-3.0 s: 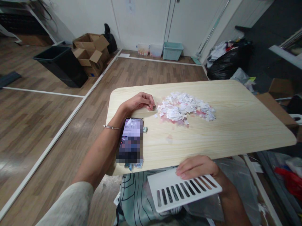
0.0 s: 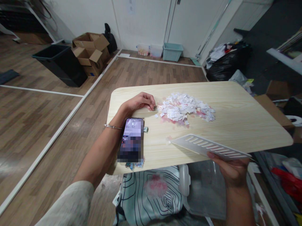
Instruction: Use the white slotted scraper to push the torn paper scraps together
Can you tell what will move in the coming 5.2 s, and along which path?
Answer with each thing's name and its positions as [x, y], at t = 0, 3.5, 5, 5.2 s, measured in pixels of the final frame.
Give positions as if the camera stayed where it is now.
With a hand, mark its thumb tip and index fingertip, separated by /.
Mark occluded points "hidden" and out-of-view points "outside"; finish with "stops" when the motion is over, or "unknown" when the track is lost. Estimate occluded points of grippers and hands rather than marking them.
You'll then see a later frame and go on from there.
right hand: [205, 151]/[211, 147] [205, 152]/[213, 148] [203, 152]/[210, 147] [200, 154]/[207, 149]

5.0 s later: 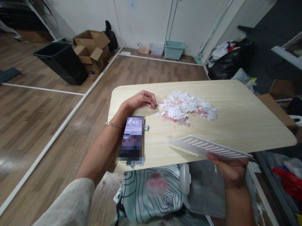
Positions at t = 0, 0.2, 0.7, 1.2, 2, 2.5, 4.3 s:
white slotted plastic scraper: [208, 148] [204, 149] [205, 149] [205, 148] [195, 153] [192, 163] [210, 148]
right hand: [204, 151]/[211, 146] [201, 153]/[208, 148] [204, 152]/[209, 147] [201, 152]/[203, 149] [194, 153]/[191, 150] [194, 162]/[187, 162] [203, 149]/[200, 149]

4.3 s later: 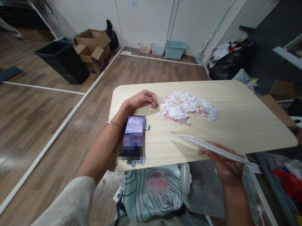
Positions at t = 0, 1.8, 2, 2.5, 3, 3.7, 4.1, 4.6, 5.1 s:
white slotted plastic scraper: [211, 148] [203, 145] [204, 147] [202, 146] [202, 147] [203, 148] [198, 159] [191, 160] [187, 163]
right hand: [204, 148]/[201, 149] [200, 149]/[206, 158] [201, 150]/[200, 148] [200, 149]/[199, 149] unknown

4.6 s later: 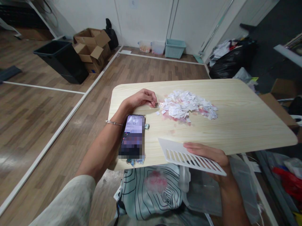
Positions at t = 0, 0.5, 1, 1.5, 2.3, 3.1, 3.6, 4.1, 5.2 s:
white slotted plastic scraper: [190, 158] [186, 162] [188, 175] [187, 177] [209, 157] [191, 164] [191, 174] [192, 175] [208, 143]
right hand: [194, 160]/[186, 152] [188, 162]/[184, 154] [197, 177]/[184, 167] [204, 180]/[184, 176] [200, 156]/[198, 153] [196, 167]/[186, 157] [210, 176]/[187, 166] [214, 179]/[188, 167] [204, 148]/[206, 144]

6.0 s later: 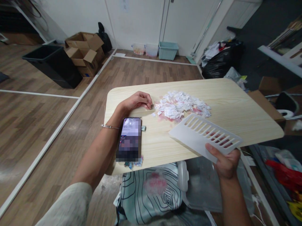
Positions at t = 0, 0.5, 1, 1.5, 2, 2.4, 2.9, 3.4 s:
white slotted plastic scraper: [205, 136] [206, 134] [206, 133] [199, 140] [207, 137] [202, 140] [201, 143] [206, 146]
right hand: [204, 141]/[209, 134] [206, 138]/[210, 134] [205, 138]/[207, 134] [200, 145]/[201, 141] [206, 142]/[208, 140] [201, 146]/[204, 143] [201, 147]/[202, 145] [198, 150]/[199, 147]

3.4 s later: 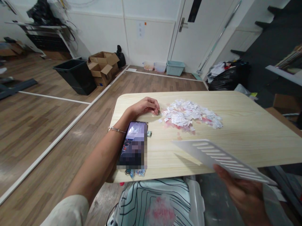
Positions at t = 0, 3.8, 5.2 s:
white slotted plastic scraper: [219, 160] [199, 172] [200, 169]
left hand: [158, 109]/[158, 109] [128, 171]/[124, 159] [106, 202]/[107, 183]
right hand: [210, 164]/[211, 161] [205, 174]/[195, 166] [201, 170]/[195, 163]

